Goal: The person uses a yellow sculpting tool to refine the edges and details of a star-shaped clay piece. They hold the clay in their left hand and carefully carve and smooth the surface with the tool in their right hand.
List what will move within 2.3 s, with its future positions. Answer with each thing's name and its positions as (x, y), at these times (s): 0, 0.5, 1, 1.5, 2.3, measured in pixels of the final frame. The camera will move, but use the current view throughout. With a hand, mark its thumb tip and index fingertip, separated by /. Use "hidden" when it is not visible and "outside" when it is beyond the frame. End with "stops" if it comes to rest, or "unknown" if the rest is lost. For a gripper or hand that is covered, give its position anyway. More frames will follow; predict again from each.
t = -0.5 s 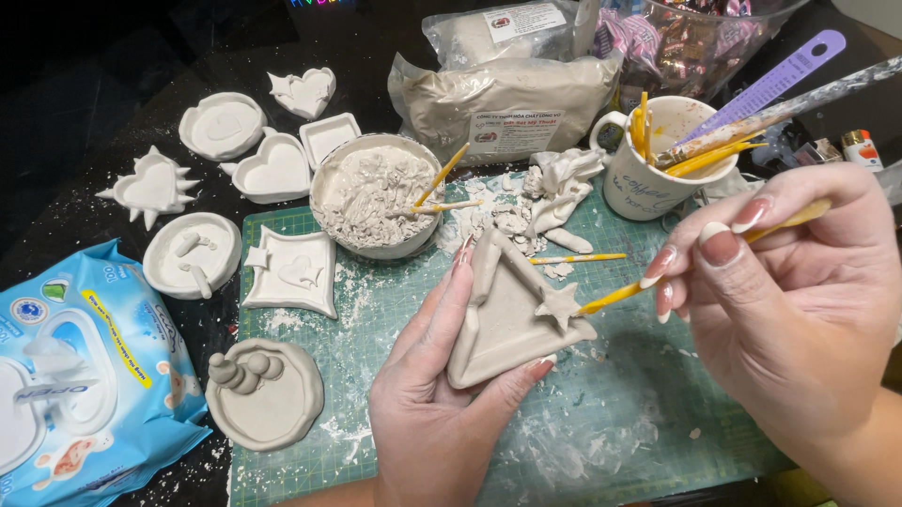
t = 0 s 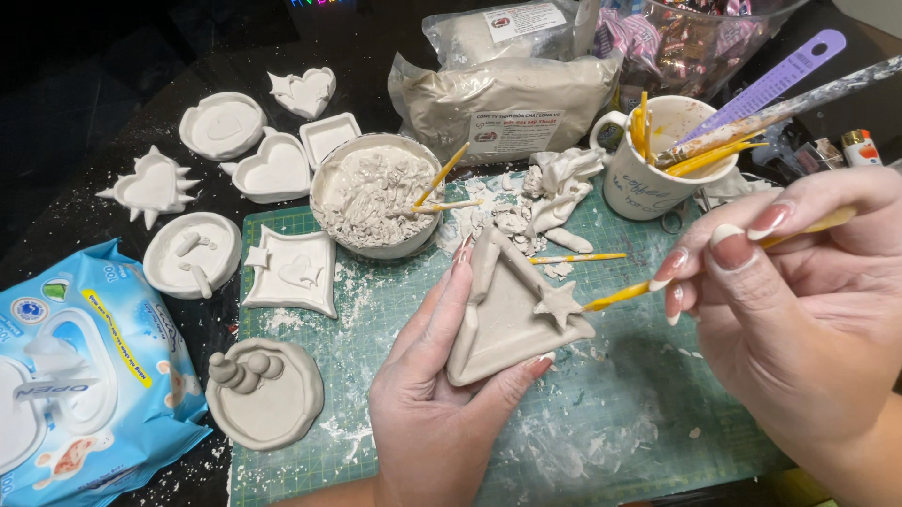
triangular clay dish with star: (509, 311) (506, 311) (490, 277) (482, 282) (483, 304)
yellow sculpting tool: (698, 265) (713, 310) (672, 261) (638, 318) (640, 255)
left hand: (547, 361)/(465, 262) (547, 360)/(461, 264) (510, 332)/(438, 229) (514, 329)/(431, 225) (512, 330)/(482, 262)
right hand: (727, 242)/(783, 232) (769, 306)/(807, 300) (732, 230)/(763, 204) (671, 271)/(691, 239) (677, 224)/(690, 192)

